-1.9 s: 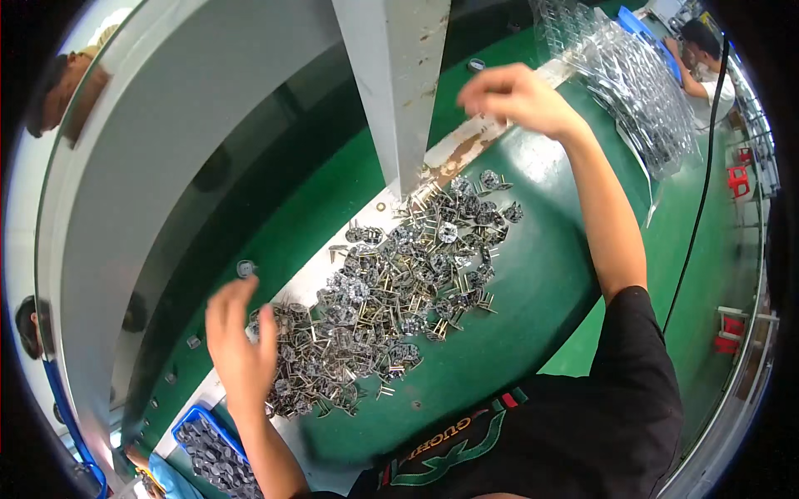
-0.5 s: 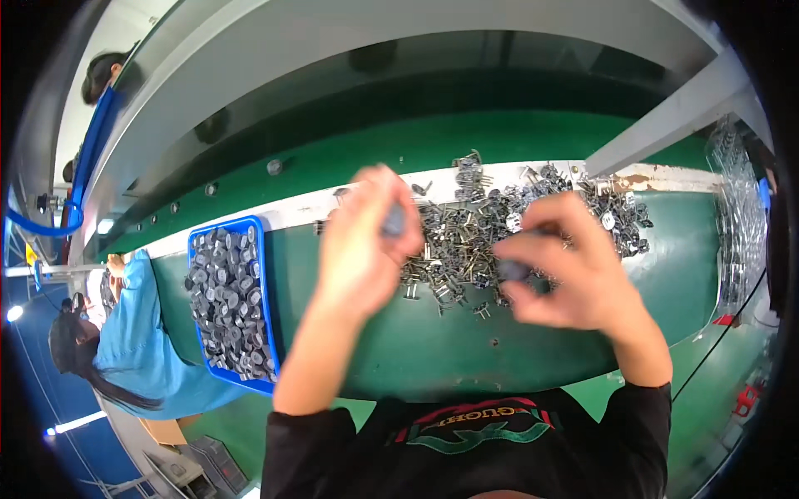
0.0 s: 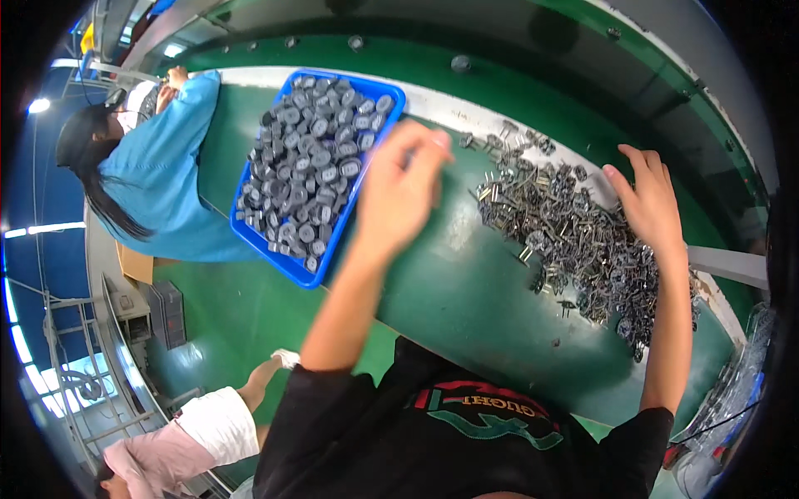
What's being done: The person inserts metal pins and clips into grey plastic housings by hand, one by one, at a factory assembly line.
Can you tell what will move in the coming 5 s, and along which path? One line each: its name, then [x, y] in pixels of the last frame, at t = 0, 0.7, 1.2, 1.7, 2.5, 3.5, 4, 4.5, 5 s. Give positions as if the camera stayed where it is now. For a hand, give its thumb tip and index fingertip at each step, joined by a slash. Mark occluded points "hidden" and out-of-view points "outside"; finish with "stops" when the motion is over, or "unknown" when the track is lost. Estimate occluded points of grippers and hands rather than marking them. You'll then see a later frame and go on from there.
pile of metal pin inserts: [574, 237] [574, 237] [578, 254] [572, 274] [586, 273] [589, 288] [595, 293] stops
grey plastic housing: [461, 62] [461, 62] [461, 62] [461, 62] [461, 62] [461, 62] [588, 126] [596, 145] [584, 182]
metal pin insert: hidden hidden hidden hidden hidden hidden hidden [584, 219] [634, 220]
left hand: [436, 137]/[430, 151] [408, 153]/[408, 131] [533, 156]/[542, 123] [552, 261]/[581, 218] [521, 261]/[543, 225] [603, 231]/[623, 205] [591, 123]/[598, 106] [606, 146]/[614, 135] [587, 171]/[606, 157]
right hand: [612, 173]/[624, 150] [604, 229]/[613, 220] [705, 295]/[708, 287] [642, 301]/[662, 271] [646, 268]/[649, 253] [629, 293]/[647, 257] [621, 208]/[616, 197] [585, 235]/[587, 218] [632, 236]/[644, 233]

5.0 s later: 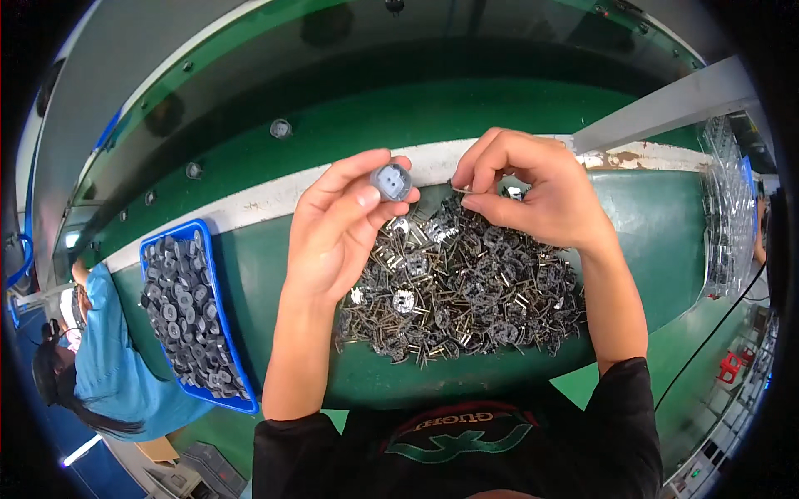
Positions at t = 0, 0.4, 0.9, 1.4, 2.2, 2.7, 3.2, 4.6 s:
grey plastic housing: [392, 182] [370, 283] [390, 323] [425, 318] [372, 119] [337, 45] [495, 30] [495, 30]
grey plastic housing: [281, 128] [281, 128] [281, 128] [281, 128] [281, 128] [281, 128] [398, 92] [434, 276]
metal pin insert: [459, 188] [424, 174] [444, 244] [442, 246] [374, 112] hidden hidden hidden
metal pin insert: hidden hidden hidden hidden hidden [451, 186] [452, 171] [458, 235]
left hand: [363, 188]/[379, 150] [363, 218]/[382, 177] [414, 256]/[421, 209] [429, 277]/[421, 218] [374, 118]/[371, 95] [339, 36]/[332, 36] [416, 100]/[416, 77] [399, 225]/[432, 195]
right hand: [471, 204]/[481, 194] [448, 188]/[440, 163] [462, 244]/[469, 232] [458, 244]/[475, 237] [531, 167]/[524, 155] [462, 189]/[469, 173] [469, 183]/[456, 160] [476, 257]/[472, 240]

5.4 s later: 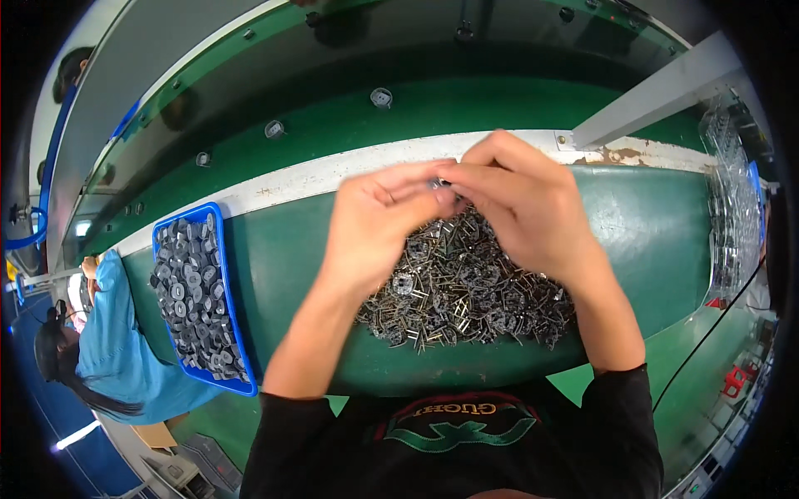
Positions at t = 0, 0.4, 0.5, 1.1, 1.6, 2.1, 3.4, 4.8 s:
grey plastic housing: [439, 185] [347, 59] [355, 58] [410, 47] stops
grey plastic housing: [381, 97] [381, 97] [381, 97] [413, 92] [446, 173] [447, 212] [444, 180] [429, 44]
grey plastic housing: [275, 130] [275, 130] [275, 130] [275, 130] [275, 130] [275, 130] [275, 130] [488, 142]
metal pin insert: hidden hidden hidden [491, 166] [486, 171] [467, 205] [446, 175] hidden
left hand: [437, 189]/[450, 163] [345, 61]/[342, 57] [349, 59]/[343, 57] [427, 105]/[431, 80] [455, 196]/[451, 141] [459, 235]/[452, 175] [444, 190]/[431, 154] [481, 160]/[477, 106]
right hand: [475, 188]/[452, 163] [511, 169]/[511, 161] [511, 179]/[510, 170] [512, 164]/[494, 155] [510, 159]/[488, 160] [479, 210]/[462, 195] [470, 182]/[457, 161] [503, 137]/[507, 128]

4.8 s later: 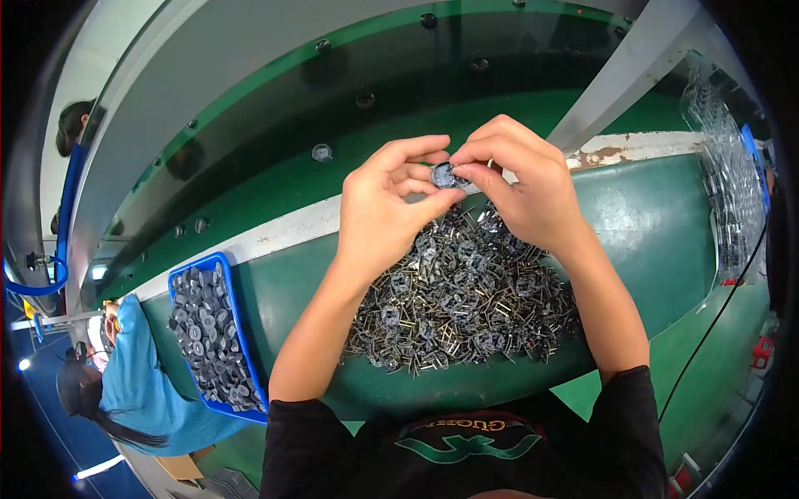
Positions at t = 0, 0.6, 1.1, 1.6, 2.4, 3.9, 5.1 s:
grey plastic housing: [446, 176] [408, 196] [302, 142] [422, 103] stops
grey plastic housing: [322, 152] [322, 152] [322, 152] [373, 139] [401, 212] [406, 116] [406, 116]
grey plastic housing: [201, 225] [201, 225] [201, 225] [201, 225] [201, 225] hidden [430, 230]
metal pin insert: [459, 175] [433, 175] hidden hidden hidden hidden hidden
metal pin insert: hidden hidden hidden [458, 203] [438, 201] hidden hidden
metal pin insert: hidden hidden hidden hidden hidden [453, 188] [418, 227]
left hand: [450, 191]/[439, 139] [436, 187]/[430, 153] [305, 135]/[296, 123] [385, 148]/[386, 122] [431, 218]/[432, 175] [282, 161]/[274, 141] [423, 254]/[429, 205]
right hand: [464, 167]/[464, 158] [452, 176]/[443, 160] [452, 204]/[439, 199] [466, 189]/[439, 186] [449, 205]/[438, 190] [467, 198]/[449, 199] [430, 224]/[421, 213]

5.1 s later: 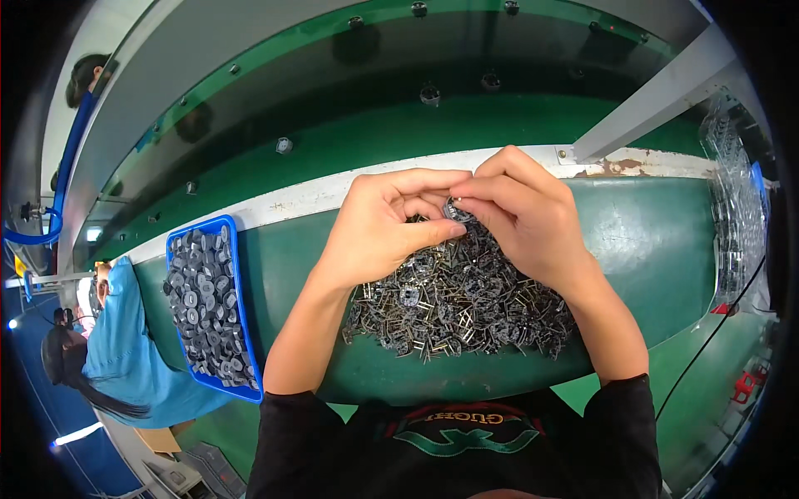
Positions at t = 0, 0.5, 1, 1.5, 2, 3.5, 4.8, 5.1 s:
grey plastic housing: [457, 212] [385, 105] [421, 93] stops
grey plastic housing: [283, 146] [283, 146] [316, 139] [355, 131] [463, 174] [503, 181] [368, 97] [364, 96]
grey plastic housing: [191, 187] [191, 187] [191, 187] [191, 187] [191, 187] [191, 187] [191, 187] [234, 166]
metal pin insert: [457, 203] [386, 104] hidden hidden hidden hidden hidden hidden
metal pin insert: hidden hidden hidden [523, 164] [491, 179] [494, 193] [375, 98] hidden
left hand: [457, 233]/[469, 183] [380, 105]/[380, 93] [356, 115]/[346, 106] [417, 132]/[411, 101] [462, 206]/[476, 155] [486, 219]/[477, 165] [373, 97]/[367, 85] [358, 88]/[351, 83]
right hand: [468, 203]/[464, 189] [487, 199]/[486, 192] [506, 182]/[510, 178] [525, 164]/[521, 142] [505, 177]/[495, 147] [521, 198]/[512, 175] [485, 193]/[477, 177] [486, 214]/[485, 205]

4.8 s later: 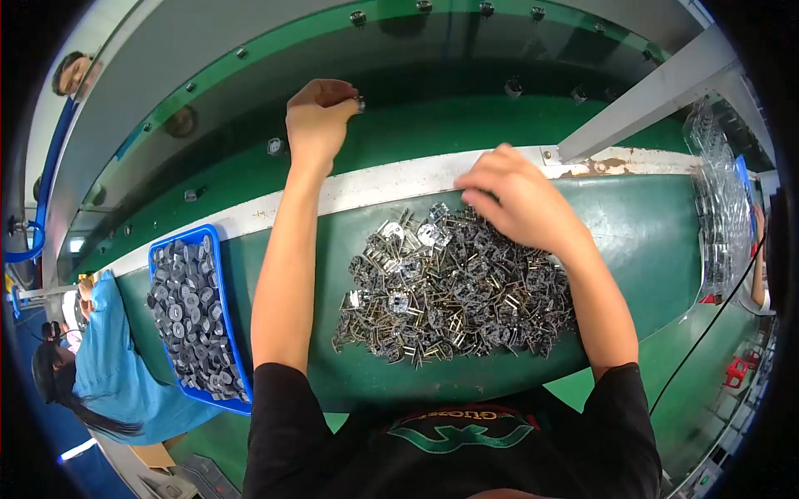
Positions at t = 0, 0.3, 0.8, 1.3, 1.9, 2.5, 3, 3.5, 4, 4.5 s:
grey plastic housing: [357, 104] [351, 102] [380, 93] stops
grey plastic housing: [276, 147] [289, 144] [315, 138] [452, 186] [471, 197] [463, 186] [331, 116] [366, 106] stops
grey plastic housing: [191, 195] [191, 195] [191, 195] [191, 195] [191, 195] [191, 195] [191, 195] [277, 160] [416, 152] [561, 175]
metal pin insert: hidden hidden hidden hidden hidden hidden [476, 197] [467, 203] [470, 195] [485, 183]
left hand: [359, 102]/[353, 90] [344, 93]/[336, 88] [322, 145]/[316, 122] [453, 205]/[442, 162] [455, 218]/[456, 168] [451, 183]/[454, 157] [328, 108]/[322, 103] [279, 167]/[283, 138] [373, 158]/[379, 126] [453, 198]/[461, 152]
right hand: [473, 199]/[465, 183] [475, 219]/[473, 210] [466, 204]/[469, 192] [475, 190]/[483, 178] [491, 189]/[496, 179] [486, 186]/[481, 169] [485, 204]/[500, 198] [478, 205]/[480, 199] [477, 194]/[470, 180] [484, 173]/[486, 154]

